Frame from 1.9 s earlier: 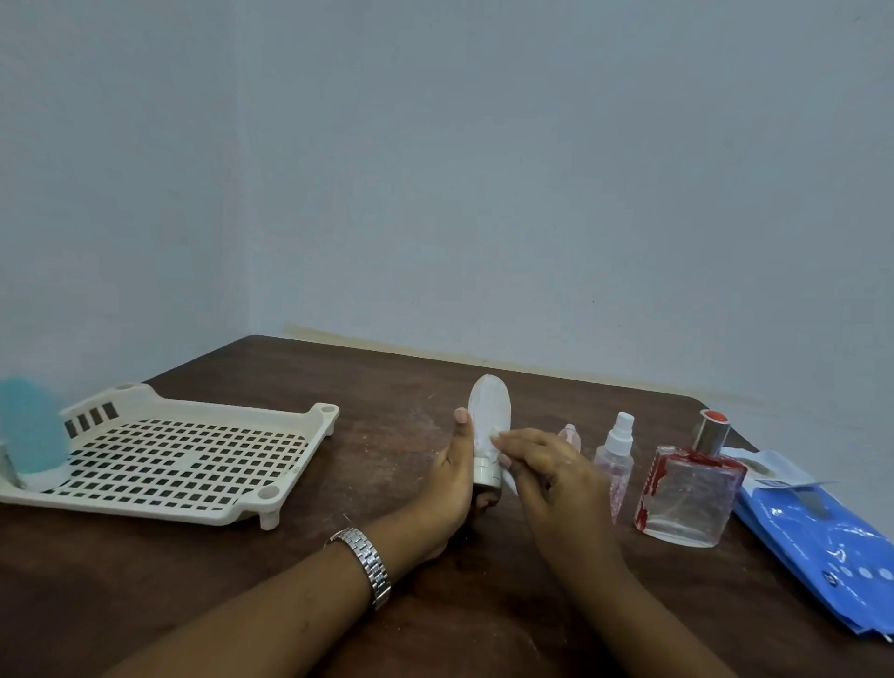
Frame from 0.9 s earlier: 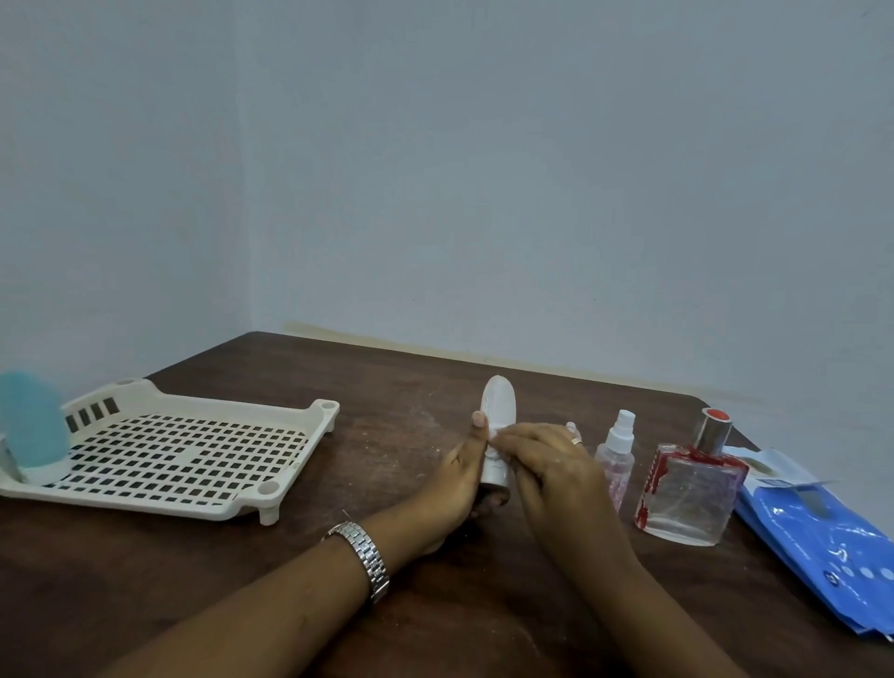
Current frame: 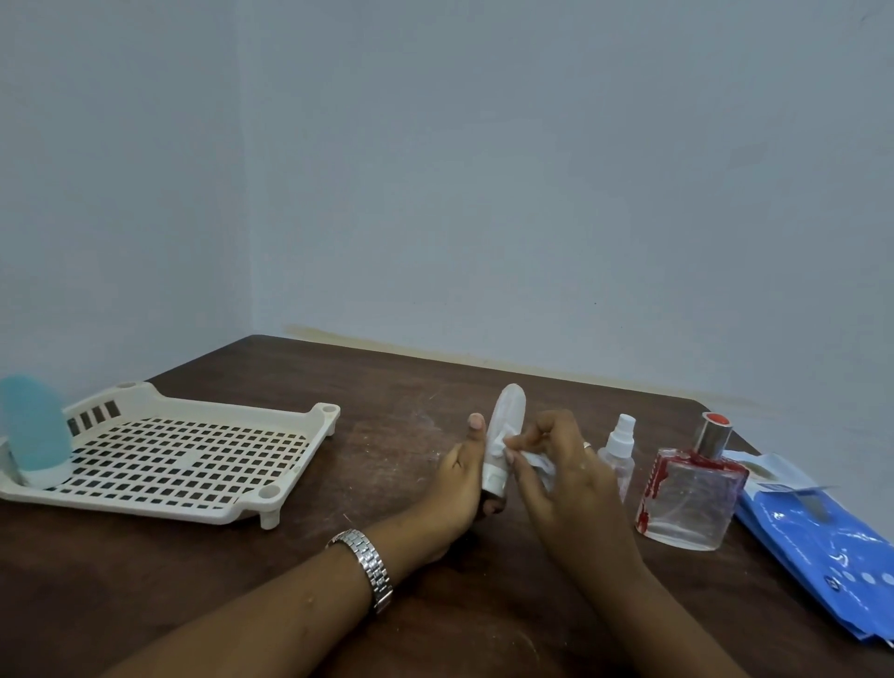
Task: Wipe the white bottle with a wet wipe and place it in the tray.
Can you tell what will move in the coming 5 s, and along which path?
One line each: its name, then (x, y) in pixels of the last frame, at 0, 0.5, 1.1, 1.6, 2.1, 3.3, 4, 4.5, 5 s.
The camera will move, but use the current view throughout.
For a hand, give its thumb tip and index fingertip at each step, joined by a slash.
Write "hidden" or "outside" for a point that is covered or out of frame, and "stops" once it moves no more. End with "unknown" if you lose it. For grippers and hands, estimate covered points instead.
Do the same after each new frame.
white squeeze bottle: (503, 435) (502, 432) (492, 423) (495, 419) (508, 418) (512, 440) stops
white wet wipe: (525, 454) (530, 451) (525, 458) (538, 453) (546, 449) (540, 438) (544, 440) (526, 462) (547, 450)
left hand: (480, 410)/(514, 462) (479, 408)/(515, 451) (474, 402)/(510, 464) (510, 421)/(541, 450) (505, 419)/(534, 443) (486, 422)/(512, 458) (489, 419)/(509, 449) (484, 426)/(507, 453) (484, 419)/(502, 444)
right hand: (508, 452)/(522, 441) (512, 445)/(528, 439) (505, 449)/(519, 447) (519, 442)/(533, 435) (525, 440)/(538, 432) (543, 435)/(536, 424) (550, 436)/(541, 423) (533, 463)/(523, 452) (546, 446)/(541, 425)

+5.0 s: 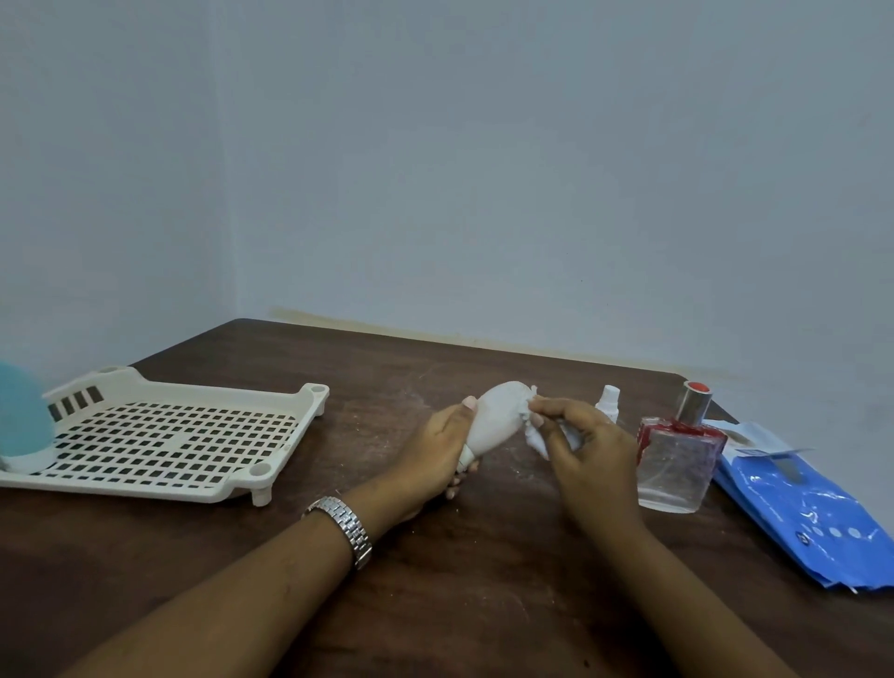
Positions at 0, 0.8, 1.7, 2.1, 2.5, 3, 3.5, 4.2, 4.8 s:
white squeeze bottle: (496, 419) (495, 442) (478, 466) (466, 442) (473, 427) (485, 427) (487, 440) (482, 430) (482, 423)
white wet wipe: (535, 424) (534, 412) (495, 445) (510, 438) (517, 439) (501, 441) (522, 419) (512, 431) (474, 434)
left hand: (473, 395)/(491, 419) (481, 408)/(483, 453) (472, 405)/(465, 440) (448, 383)/(450, 422) (450, 384)/(453, 430) (467, 390)/(470, 440) (475, 402)/(470, 449) (459, 392)/(456, 439) (458, 388)/(454, 437)
right hand: (533, 419)/(528, 399) (542, 413)/(533, 398) (513, 445)/(491, 441) (522, 438)/(506, 429) (521, 441)/(512, 427) (509, 441)/(499, 433) (532, 434)/(516, 408) (530, 444)/(513, 424) (500, 457)/(477, 436)

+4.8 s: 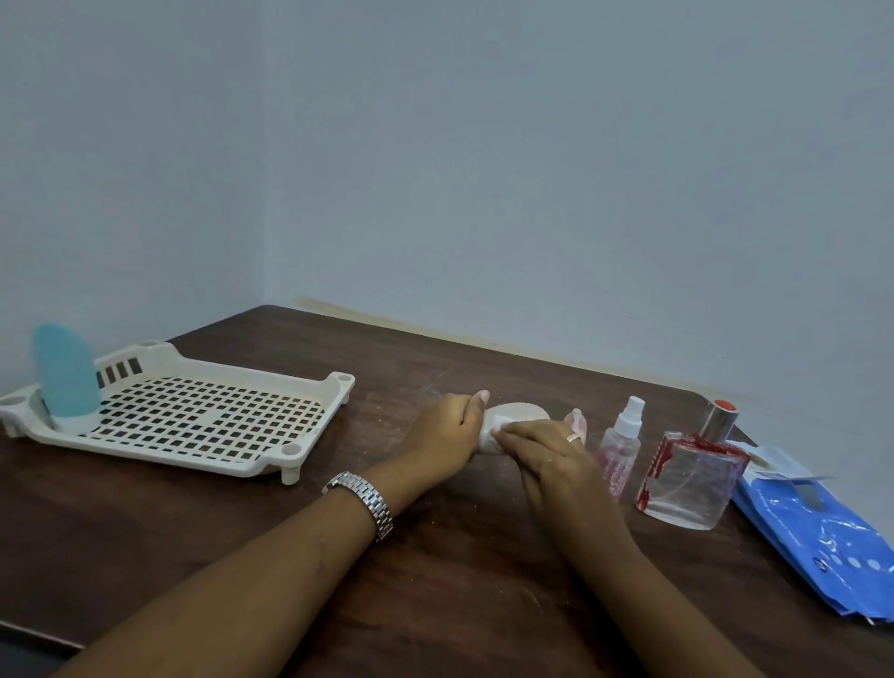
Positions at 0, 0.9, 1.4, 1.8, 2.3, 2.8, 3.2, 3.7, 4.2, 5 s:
white squeeze bottle: (504, 422) (502, 416) (508, 420) (509, 418) (509, 398) (502, 401) (498, 399) (490, 380) stops
white wet wipe: (497, 432) (518, 421) (545, 418) (551, 407) (492, 428) (484, 439) (480, 435) (526, 447) (507, 466) (507, 467)
left hand: (483, 387)/(475, 434) (475, 380)/(480, 421) (484, 384)/(487, 428) (487, 381)/(496, 431) (484, 366)/(505, 390) (464, 361)/(512, 389) (466, 363)/(511, 395) (523, 395)/(509, 372) (491, 374)/(552, 386) (514, 390)/(527, 415)
right hand: (520, 457)/(500, 434) (538, 452)/(523, 426) (566, 435)/(548, 409) (567, 430)/(553, 402) (509, 448)/(491, 429) (492, 464)/(476, 447) (494, 454)/(476, 437) (507, 440)/(495, 429) (509, 437)/(498, 422) (498, 438)/(507, 415)

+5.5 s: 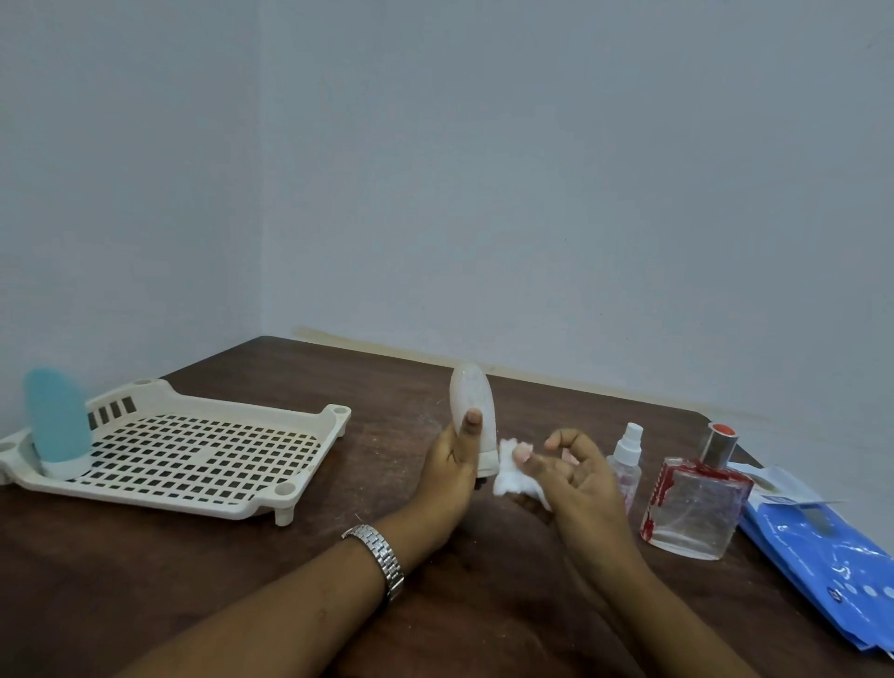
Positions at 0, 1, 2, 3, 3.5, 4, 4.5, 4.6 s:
white squeeze bottle: (475, 412) (492, 426) (499, 436) (514, 452) (518, 475) (515, 470) (501, 443) (501, 444)
white wet wipe: (517, 472) (534, 452) (507, 467) (533, 456) (566, 441) (557, 441) (502, 471) (501, 471)
left hand: (489, 401)/(501, 437) (462, 395)/(518, 450) (469, 405)/(514, 468) (492, 415)/(523, 476) (507, 430)/(514, 502) (497, 425)/(513, 490) (475, 403)/(501, 478) (475, 403)/(501, 478)
right hand: (518, 454)/(534, 445) (532, 460)/(532, 453) (521, 478)/(504, 457) (547, 465)/(535, 446) (571, 441)/(559, 432) (581, 451)/(559, 424) (518, 485)/(500, 457) (518, 486)/(499, 459)

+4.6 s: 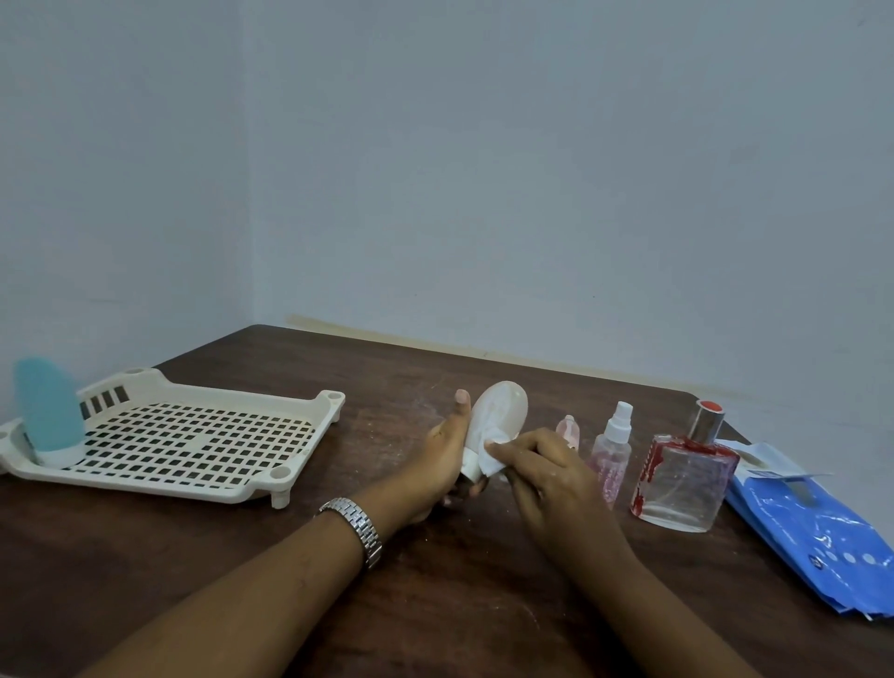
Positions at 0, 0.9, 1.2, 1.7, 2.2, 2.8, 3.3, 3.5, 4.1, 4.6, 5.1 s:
white squeeze bottle: (493, 426) (508, 459) (503, 434) (509, 444) (500, 424) (506, 443) (508, 446) (515, 449) (505, 429) (516, 451) (497, 425)
white wet wipe: (493, 453) (524, 436) (486, 468) (525, 437) (483, 446) (515, 428) (525, 429) (544, 424) (493, 446) (541, 427) (516, 454)
left hand: (467, 386)/(494, 460) (501, 417)/(519, 465) (485, 401)/(494, 483) (483, 395)/(514, 465) (473, 391)/(494, 467) (494, 408)/(506, 457) (493, 403)/(511, 468) (502, 412)/(512, 470) (473, 391)/(503, 468) (513, 422)/(525, 469) (481, 396)/(507, 453)
right hand: (510, 467)/(491, 441) (549, 446)/(523, 416) (495, 465)/(475, 447) (549, 445)/(523, 422) (495, 465)/(476, 452) (521, 445)/(513, 420) (538, 439)/(530, 419) (553, 434)/(543, 413) (522, 456)/(497, 436) (549, 438)/(540, 418) (501, 455)/(507, 442)

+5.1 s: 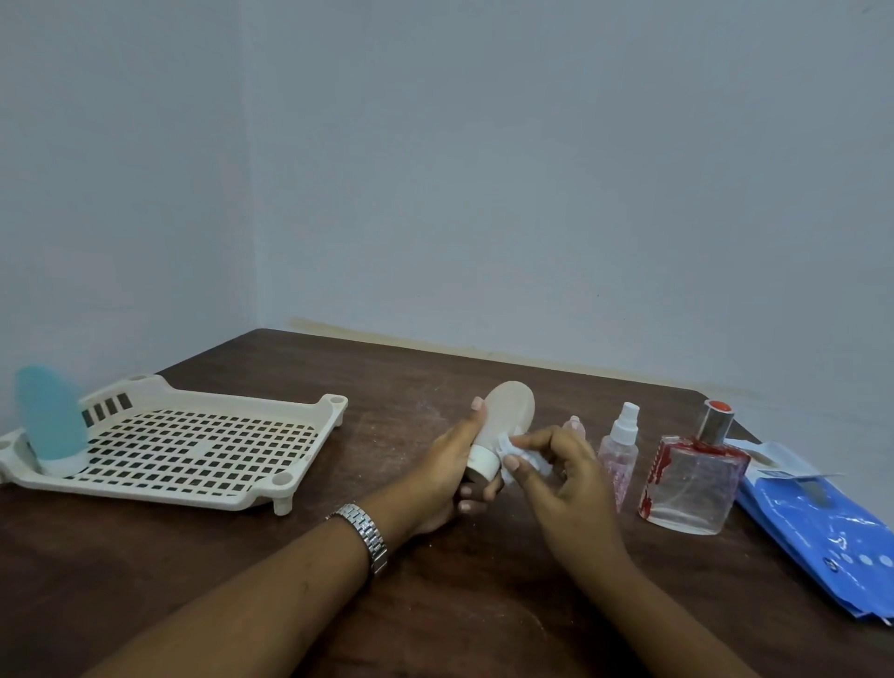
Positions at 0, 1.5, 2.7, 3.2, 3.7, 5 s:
white squeeze bottle: (500, 426) (531, 448) (514, 449) (497, 467) (501, 457) (502, 412)
white wet wipe: (520, 456) (550, 408) (548, 428) (502, 463) (520, 445) (507, 418)
left hand: (484, 397)/(511, 455) (536, 485)/(525, 450) (496, 458)/(499, 365) (484, 462)/(500, 370) (469, 466)/(494, 400) (473, 382)/(520, 440)
right hand: (505, 456)/(510, 443) (564, 415)/(551, 393) (561, 430)/(541, 419) (508, 459)/(482, 434) (528, 437)/(511, 415) (535, 432)/(508, 403)

